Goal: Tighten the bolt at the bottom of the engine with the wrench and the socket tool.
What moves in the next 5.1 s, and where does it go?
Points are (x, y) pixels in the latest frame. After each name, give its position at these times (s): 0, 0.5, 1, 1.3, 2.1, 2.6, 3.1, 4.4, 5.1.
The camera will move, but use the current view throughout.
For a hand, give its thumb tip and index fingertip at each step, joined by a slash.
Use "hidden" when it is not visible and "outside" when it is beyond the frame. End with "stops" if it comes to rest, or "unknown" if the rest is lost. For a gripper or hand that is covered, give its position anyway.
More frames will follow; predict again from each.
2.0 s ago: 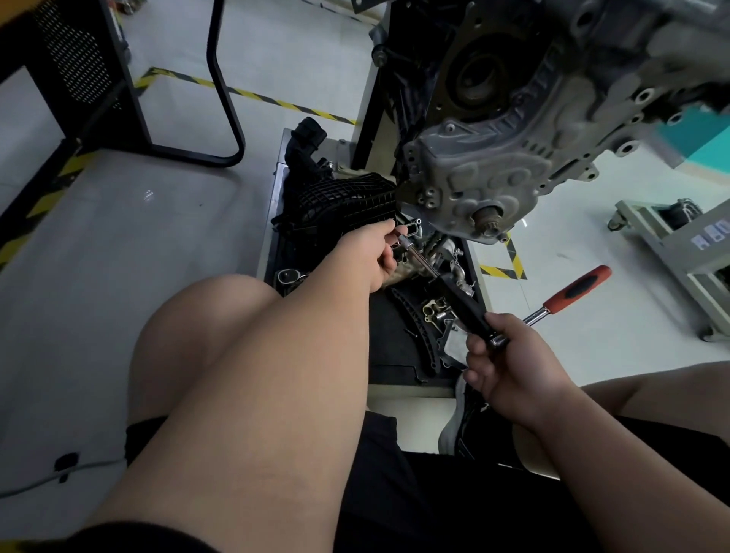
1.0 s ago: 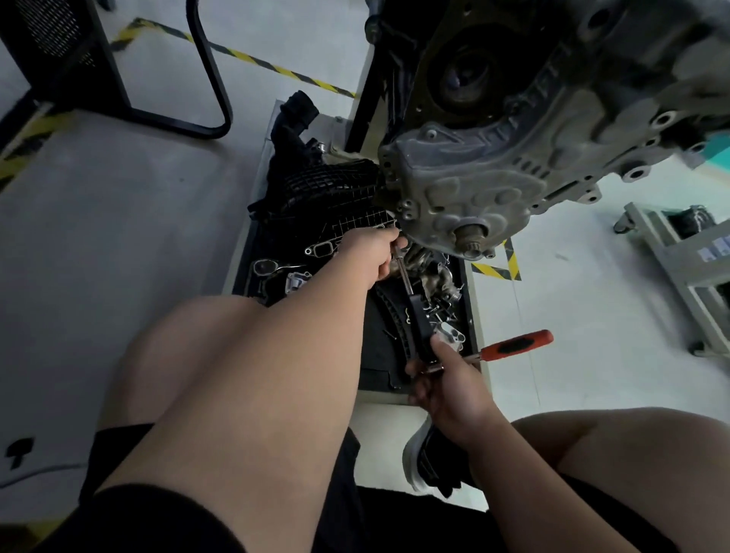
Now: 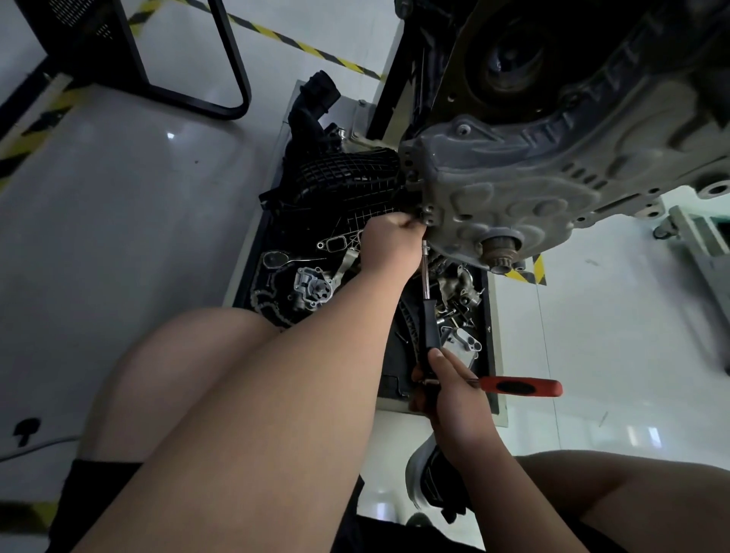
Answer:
red-handled ratchet wrench: (503, 385) (506, 375) (507, 369) (485, 373) (449, 331) (467, 332) (499, 383) (492, 354) (421, 370)
black-handled socket driver: (430, 317) (426, 310) (423, 305) (432, 309) (424, 287) (418, 294) (426, 304) (425, 293) (419, 309)
left hand: (420, 218)/(422, 223) (417, 219)/(416, 223) (419, 216)/(409, 226) (421, 245)/(422, 262) (428, 301)/(407, 322) (428, 280)/(424, 315) (437, 287)/(427, 314) (438, 289)/(402, 323) (426, 292)/(404, 317)
right hand: (425, 351)/(415, 360) (420, 342)/(410, 357) (423, 334)/(419, 344) (437, 330)/(420, 334) (398, 332)/(403, 344) (389, 350)/(400, 345) (432, 341)/(414, 343) (413, 349)/(436, 317) (425, 348)/(395, 349)

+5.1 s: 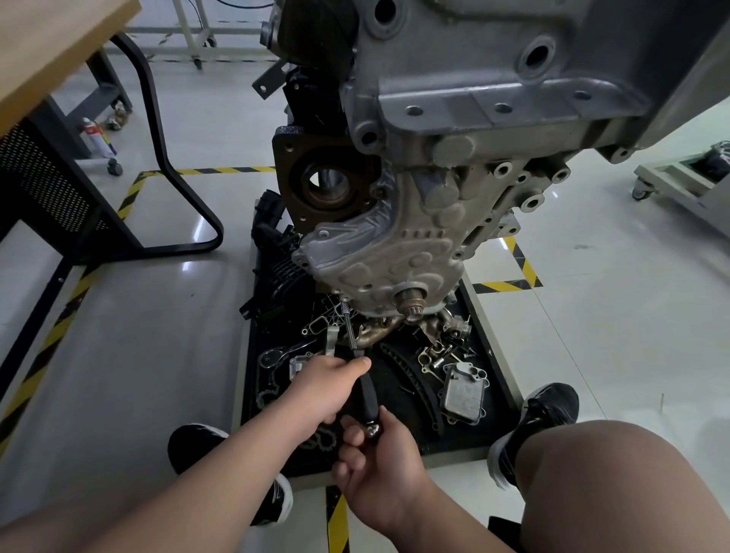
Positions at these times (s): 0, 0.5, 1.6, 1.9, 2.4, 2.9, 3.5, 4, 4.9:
red-handled ratchet wrench: (373, 430) (371, 429) (433, 411) (376, 429) (369, 431) (432, 409) (376, 429) (374, 429) (426, 415)
left hand: (365, 356)/(356, 384) (364, 355)/(352, 383) (359, 353)/(361, 378) (368, 365)/(363, 390) (365, 363)/(349, 394) (366, 364)/(348, 392) (370, 365)/(359, 394) (375, 369)/(363, 398) (369, 365)/(356, 397)
right hand: (375, 408)/(342, 420) (374, 407)/(344, 423) (361, 416)/(358, 406) (377, 407)/(352, 421) (370, 410)/(349, 430) (362, 423)/(364, 423) (375, 411)/(354, 421) (376, 410)/(345, 427) (366, 417)/(363, 404)

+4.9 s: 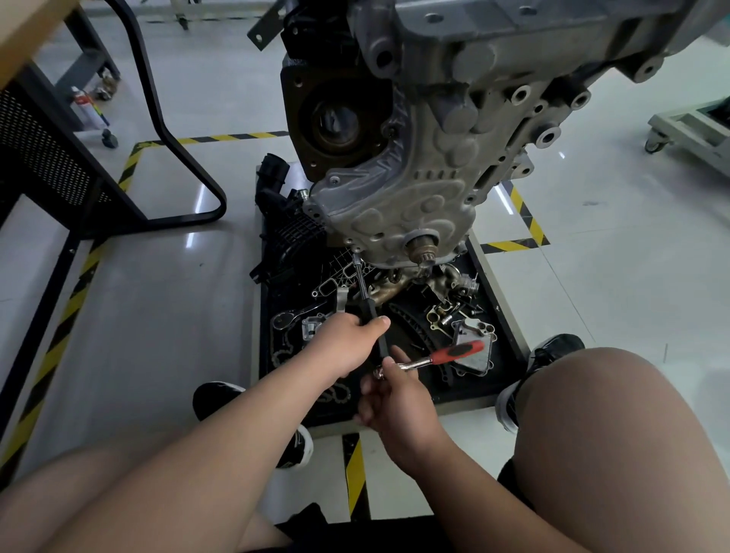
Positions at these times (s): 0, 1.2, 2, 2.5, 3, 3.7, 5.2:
red-handled ratchet wrench: (440, 356) (449, 350) (392, 368) (388, 369) (439, 356) (431, 361) (449, 344)
right hand: (382, 359)/(378, 349) (383, 357)/(389, 338) (392, 353)/(367, 372) (386, 354)/(360, 369) (389, 350)/(373, 360) (396, 354)/(379, 366) (381, 356)/(388, 334)

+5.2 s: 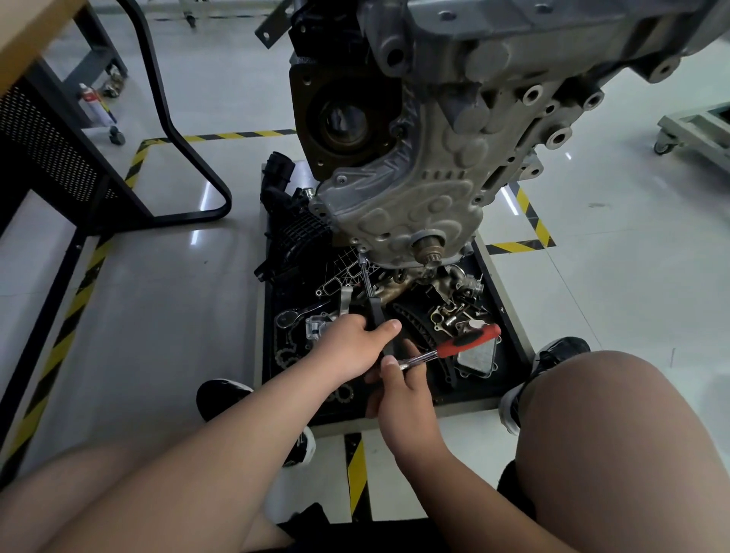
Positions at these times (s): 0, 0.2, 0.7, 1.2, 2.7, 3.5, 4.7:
red-handled ratchet wrench: (454, 345) (427, 366) (383, 374) (430, 363) (422, 367) (413, 368) (447, 355)
right hand: (386, 357)/(393, 334) (392, 355)/(363, 368) (389, 359)/(355, 378) (380, 359)/(359, 371) (382, 359)/(360, 375) (389, 361)/(362, 372) (377, 365)/(370, 379)

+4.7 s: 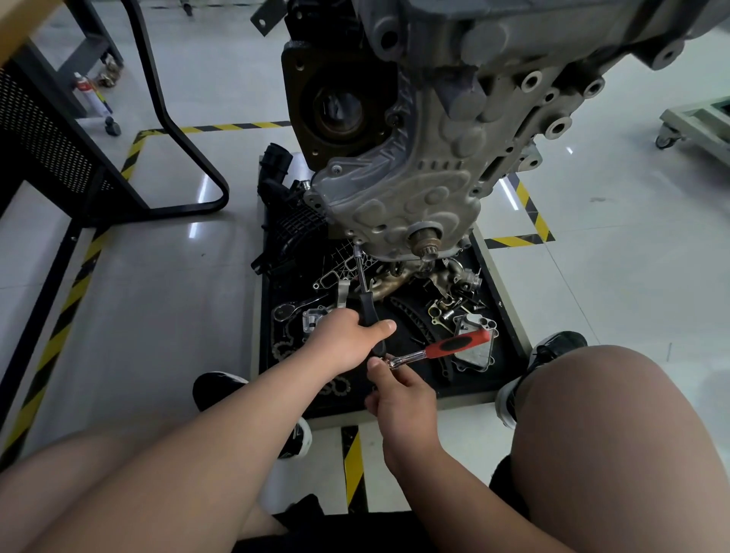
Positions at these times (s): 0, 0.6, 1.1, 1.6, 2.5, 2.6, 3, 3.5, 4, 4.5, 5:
red-handled ratchet wrench: (443, 348) (383, 364) (381, 364) (444, 349) (438, 356) (433, 358) (422, 342) (438, 346) (440, 354) (407, 348) (383, 349)
left hand: (392, 317)/(373, 339) (387, 317)/(370, 339) (389, 317)/(369, 339) (391, 318)/(370, 337) (390, 318)/(371, 336) (390, 317)/(374, 334) (387, 313)/(372, 335) (385, 311)/(369, 335) stops
right hand: (372, 358)/(365, 371) (391, 350)/(353, 375) (388, 351)/(360, 374) (374, 355)/(365, 378) (394, 342)/(361, 362) (391, 342)/(356, 363) (373, 344)/(371, 320) (379, 333)/(365, 330) (371, 337)/(350, 335) (362, 342)/(358, 338) (354, 340)/(363, 333)

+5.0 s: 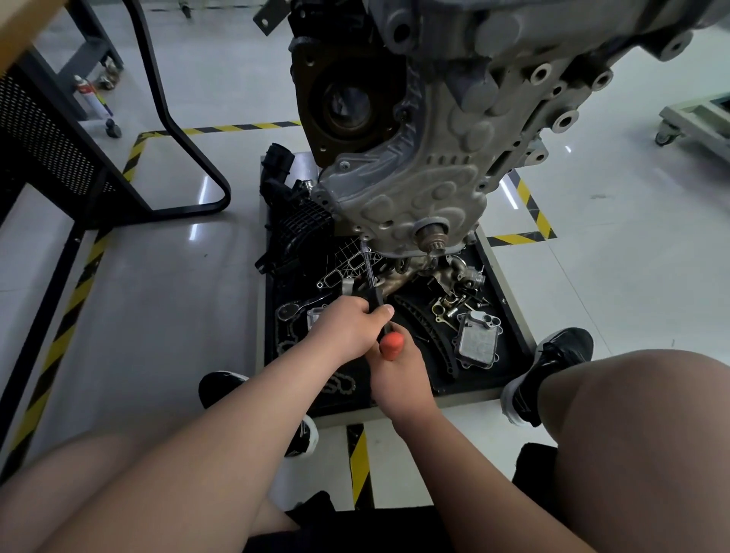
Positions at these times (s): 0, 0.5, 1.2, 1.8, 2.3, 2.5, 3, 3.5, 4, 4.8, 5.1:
red-handled ratchet wrench: (391, 344) (408, 343) (428, 340) (344, 360) (369, 343) (373, 340) (394, 335) (395, 334) (509, 305) (628, 258) (642, 262)
black-handled socket driver: (378, 296) (373, 298) (372, 298) (374, 298) (373, 297) (373, 295) (374, 297) (374, 297) (429, 304) (498, 310) (510, 308)
left hand: (389, 303)/(370, 329) (388, 304)/(370, 329) (389, 302)/(380, 324) (391, 305)/(375, 327) (386, 301)/(367, 328) (389, 301)/(367, 327) (387, 302)/(367, 326) (383, 300)/(371, 326) (344, 304)/(367, 283) (344, 290)/(360, 277) (384, 301)/(401, 281)
right hand: (362, 336)/(371, 329) (356, 347)/(357, 337) (359, 344)/(368, 347) (356, 357)/(385, 315) (346, 341)/(357, 326) (348, 344)/(355, 332) (351, 346)/(349, 338) (349, 350)/(355, 354) (441, 328)/(445, 362) (539, 319)/(531, 358) (539, 314)/(557, 365)

